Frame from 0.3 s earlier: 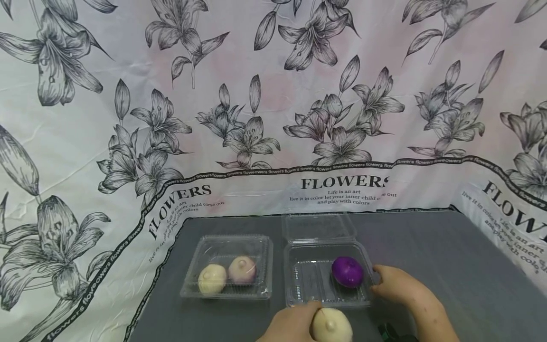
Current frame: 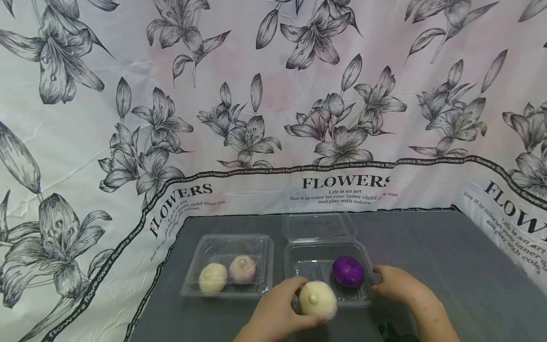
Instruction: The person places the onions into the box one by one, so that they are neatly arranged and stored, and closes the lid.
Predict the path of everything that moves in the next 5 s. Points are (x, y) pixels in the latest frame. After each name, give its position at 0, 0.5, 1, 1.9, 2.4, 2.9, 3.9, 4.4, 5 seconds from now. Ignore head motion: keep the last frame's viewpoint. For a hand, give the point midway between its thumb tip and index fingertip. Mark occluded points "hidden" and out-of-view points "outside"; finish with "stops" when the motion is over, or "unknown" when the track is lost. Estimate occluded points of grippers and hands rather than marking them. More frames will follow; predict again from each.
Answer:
purple onion: (348, 272) (348, 272) (348, 272) (348, 272) (348, 272) (348, 272) (348, 272) (361, 272) (367, 274)
white onion: (317, 300) (310, 273) (311, 278) (315, 290) (315, 290) (315, 290) (315, 290) (312, 274) (316, 278)
clear plastic clamshell box: (327, 273) (327, 273) (327, 273) (332, 278) (336, 284) (336, 283) (339, 280) (338, 271) (342, 272)
left hand: (322, 301) (311, 272) (311, 279) (295, 246) (293, 250) (291, 250) (294, 243) (294, 248) (300, 258)

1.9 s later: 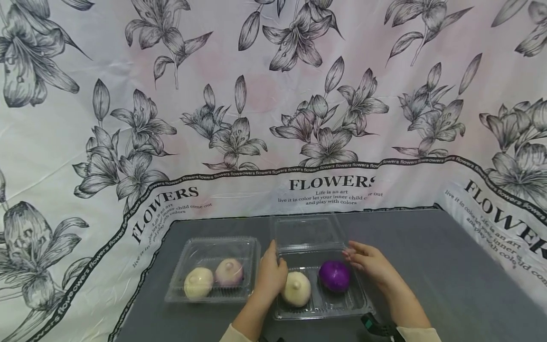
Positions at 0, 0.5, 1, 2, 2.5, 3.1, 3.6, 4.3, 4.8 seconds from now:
purple onion: (335, 276) (335, 276) (335, 276) (335, 276) (339, 274) stops
white onion: (296, 289) (296, 289) (296, 289) (296, 289) (297, 276) (302, 280) (299, 273) (301, 279) (307, 293)
clear plastic clamshell box: (318, 279) (322, 285) (322, 284) (325, 281) (324, 272) (327, 273) (324, 268) (324, 272) (325, 281)
left hand: (281, 248) (280, 252) (278, 252) (280, 245) (281, 250) (286, 260) (284, 257) (286, 281) (298, 313)
right hand: (352, 248) (354, 252) (354, 252) (362, 239) (360, 246) (367, 259) (369, 269) (383, 292) (386, 289)

